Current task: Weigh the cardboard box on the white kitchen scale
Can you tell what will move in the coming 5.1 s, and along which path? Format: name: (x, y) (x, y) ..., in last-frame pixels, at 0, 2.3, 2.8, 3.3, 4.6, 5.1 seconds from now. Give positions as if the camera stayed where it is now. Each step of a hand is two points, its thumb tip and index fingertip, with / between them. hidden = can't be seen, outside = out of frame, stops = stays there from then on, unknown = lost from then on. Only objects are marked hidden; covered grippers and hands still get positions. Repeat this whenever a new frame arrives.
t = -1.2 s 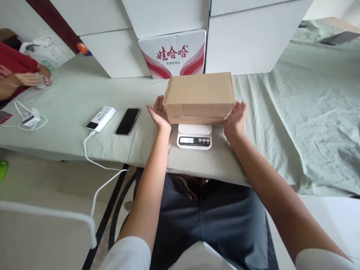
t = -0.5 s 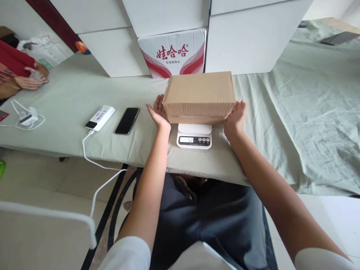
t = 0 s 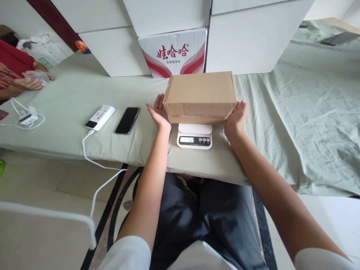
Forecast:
brown cardboard box: (200, 97) (202, 85) stops
right hand: (244, 101)/(232, 99) (236, 78)/(225, 74) (228, 86)/(218, 86) (232, 83)/(216, 84) unknown

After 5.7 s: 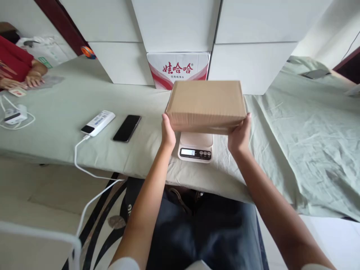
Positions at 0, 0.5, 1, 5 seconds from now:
brown cardboard box: (206, 106) (202, 115) stops
left hand: (161, 110)/(173, 101) (163, 121)/(174, 113) (158, 120)/(168, 107) (141, 262)/(140, 261)
right hand: (250, 111)/(230, 106) (245, 123)/(225, 111) unknown

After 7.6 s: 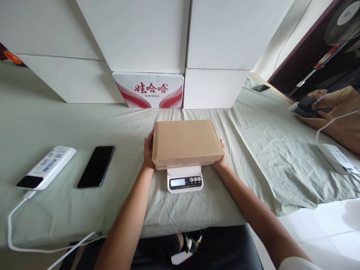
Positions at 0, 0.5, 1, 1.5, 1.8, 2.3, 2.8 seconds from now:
brown cardboard box: (187, 143) (187, 143) (187, 143) (191, 138) (196, 128) (183, 121) (182, 122)
left hand: (147, 135)/(159, 130) (159, 130)/(165, 137) (150, 131)/(150, 140) (153, 138)/(156, 139) (147, 138)/(163, 125) (152, 125)/(160, 119) (152, 125)/(159, 122)

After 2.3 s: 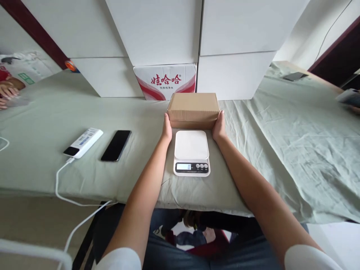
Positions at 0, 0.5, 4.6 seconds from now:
left hand: (164, 115)/(172, 111) (163, 114)/(170, 113) (149, 119)/(163, 112)
right hand: (222, 112)/(209, 107) (220, 110)/(208, 107) (231, 113)/(212, 111)

